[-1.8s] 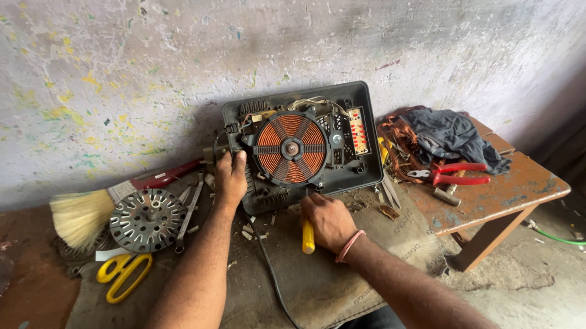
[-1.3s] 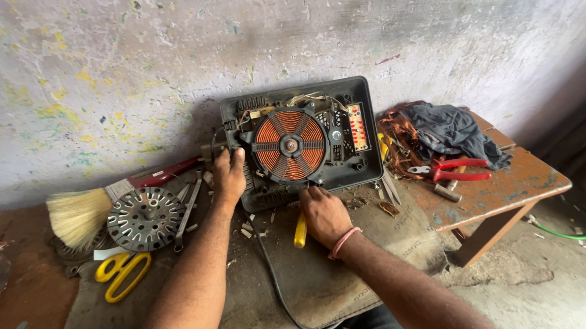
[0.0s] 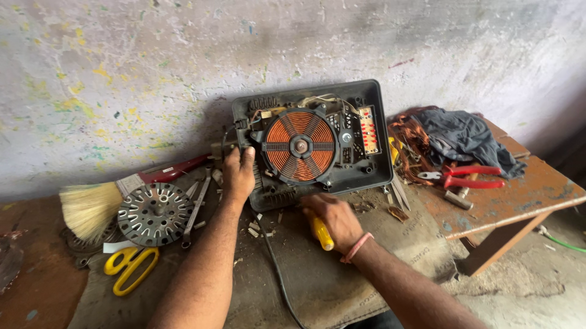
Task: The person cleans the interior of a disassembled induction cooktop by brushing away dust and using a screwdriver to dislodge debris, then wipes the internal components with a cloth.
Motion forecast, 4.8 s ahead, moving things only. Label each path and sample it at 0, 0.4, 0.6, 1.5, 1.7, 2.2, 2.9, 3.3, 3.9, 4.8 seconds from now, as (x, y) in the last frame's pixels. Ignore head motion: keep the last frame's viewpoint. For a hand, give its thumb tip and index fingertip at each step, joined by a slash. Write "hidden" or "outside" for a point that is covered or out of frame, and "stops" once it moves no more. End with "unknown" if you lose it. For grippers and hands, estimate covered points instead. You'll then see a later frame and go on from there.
yellow-handled screwdriver: (316, 223) (323, 218) (327, 220) (326, 199) (330, 197) (326, 196) (320, 218) (321, 216) (330, 208) (330, 211)
left hand: (250, 148)/(252, 158) (252, 149)/(250, 155) (253, 147)/(247, 147) (252, 149)/(252, 160) (252, 150)/(253, 160) (249, 149)/(250, 154) (251, 151)/(250, 160) (251, 151)/(250, 156) stops
right hand: (307, 208)/(304, 200) (313, 205)/(310, 201) (310, 208)/(307, 202) (313, 196)/(307, 192) (317, 194)/(313, 190) (308, 194)/(305, 192) (300, 206)/(297, 197) (301, 206)/(297, 198) (314, 196)/(313, 193) (317, 197)/(313, 196)

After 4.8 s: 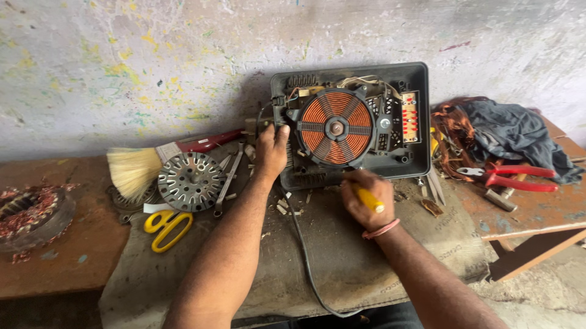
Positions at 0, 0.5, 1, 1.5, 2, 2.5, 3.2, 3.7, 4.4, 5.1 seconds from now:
yellow-handled screwdriver: (362, 194) (360, 200) (362, 199) (373, 196) (365, 194) (364, 189) (376, 190) (366, 190) (365, 187) (371, 191)
left hand: (287, 124)/(284, 129) (286, 126)/(286, 131) (288, 126)/(288, 133) (289, 124)/(280, 123) (286, 127)/(285, 134) (287, 127)/(287, 132) (288, 125)/(282, 125) (286, 127)/(284, 130) (288, 128)/(276, 123) (286, 121)/(275, 118)

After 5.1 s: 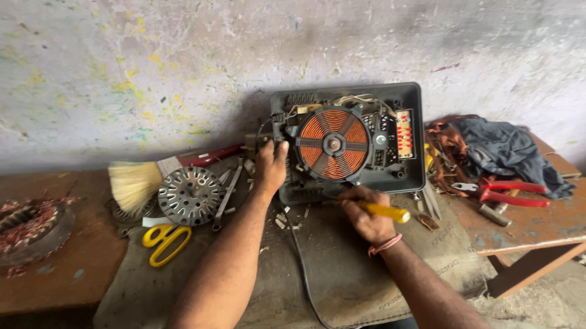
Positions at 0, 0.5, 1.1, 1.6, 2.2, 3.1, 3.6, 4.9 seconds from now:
open black induction cooktop with copper coil: (344, 143) (346, 143) (344, 144) (348, 144) (348, 146) (381, 103) (393, 121) (345, 136)
yellow-handled screwdriver: (370, 208) (364, 212) (446, 166) (475, 180) stops
left hand: (286, 138)/(275, 135) (286, 142)/(286, 148) (285, 141)/(285, 150) (284, 140)/(273, 138) (282, 143)/(289, 143) (286, 144)/(277, 129) (285, 153)/(283, 140) (283, 141)/(274, 134)
right hand: (345, 201)/(340, 198) (346, 199)/(341, 196) (448, 150)/(446, 149) (451, 140)/(445, 142) (433, 136)/(420, 136) (487, 92)/(477, 85) (481, 114)/(475, 119) (419, 130)/(418, 129)

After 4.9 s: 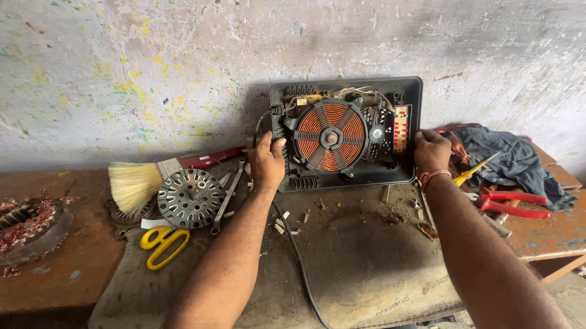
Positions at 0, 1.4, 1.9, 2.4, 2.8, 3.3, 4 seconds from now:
red-handled paintbrush: (169, 168) (169, 168) (169, 168) (169, 169) (161, 156) (300, 182) (319, 210)
left hand: (282, 140)/(273, 133) (265, 143)/(257, 131) (242, 155)/(239, 162) (233, 155)/(225, 153) (230, 123)/(220, 108) (375, 180)/(371, 162) (274, 159)/(262, 149)
right hand: (418, 132)/(417, 131) (403, 164)/(407, 148) (402, 163)/(408, 145) (402, 163)/(411, 145) (397, 164)/(408, 145) (337, 184)/(347, 159) (323, 218)/(316, 197)

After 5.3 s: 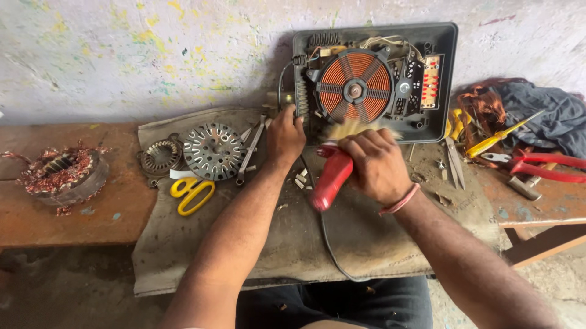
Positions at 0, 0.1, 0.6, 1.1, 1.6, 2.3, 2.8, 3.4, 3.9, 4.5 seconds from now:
red-handled paintbrush: (348, 152) (347, 152) (364, 138) (357, 146) (370, 133) (382, 124) (344, 133) (300, 120) (305, 116) (333, 117)
left hand: (301, 117)/(294, 104) (301, 116)/(294, 102) (305, 121)/(296, 106) (302, 119)/(295, 105) (301, 122)/(296, 105) (306, 113)/(297, 96) (358, 138)/(348, 125) (310, 130)/(301, 124) (313, 131)/(303, 126) (323, 137)/(324, 119)
right hand: (349, 159)/(345, 139) (354, 155)/(350, 139) (356, 143)/(361, 141) (358, 139)/(360, 139) (358, 135)/(365, 138) (372, 124)/(381, 129) (343, 135)/(342, 122) (369, 146)/(373, 127) (374, 144)/(377, 124) (377, 141)/(382, 122)

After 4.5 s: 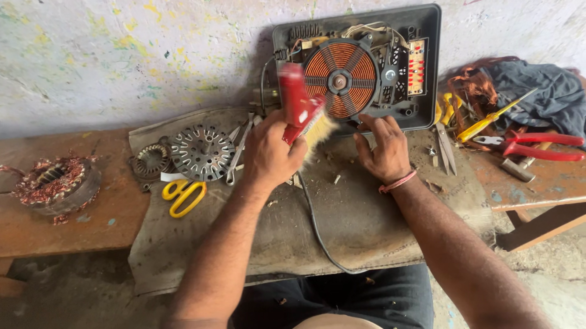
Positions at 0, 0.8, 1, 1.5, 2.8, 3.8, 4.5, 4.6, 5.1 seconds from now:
red-handled paintbrush: (303, 115) (335, 134) (332, 116) (357, 111) (472, 107) (363, 110) (335, 68) (336, 89) (361, 117)
left hand: (302, 134)/(301, 116) (335, 139)/(335, 133) (311, 132)/(314, 121) (334, 131)/(328, 121) (290, 112)/(284, 101) (290, 120)/(282, 109) stops
right hand: (360, 134)/(363, 115) (381, 127)/(383, 106) (378, 121)/(384, 111) (365, 136)/(376, 108) (448, 121)/(470, 113) (354, 110)/(362, 103) (330, 82)/(336, 77) (334, 101)/(351, 94) (340, 115)/(362, 113)

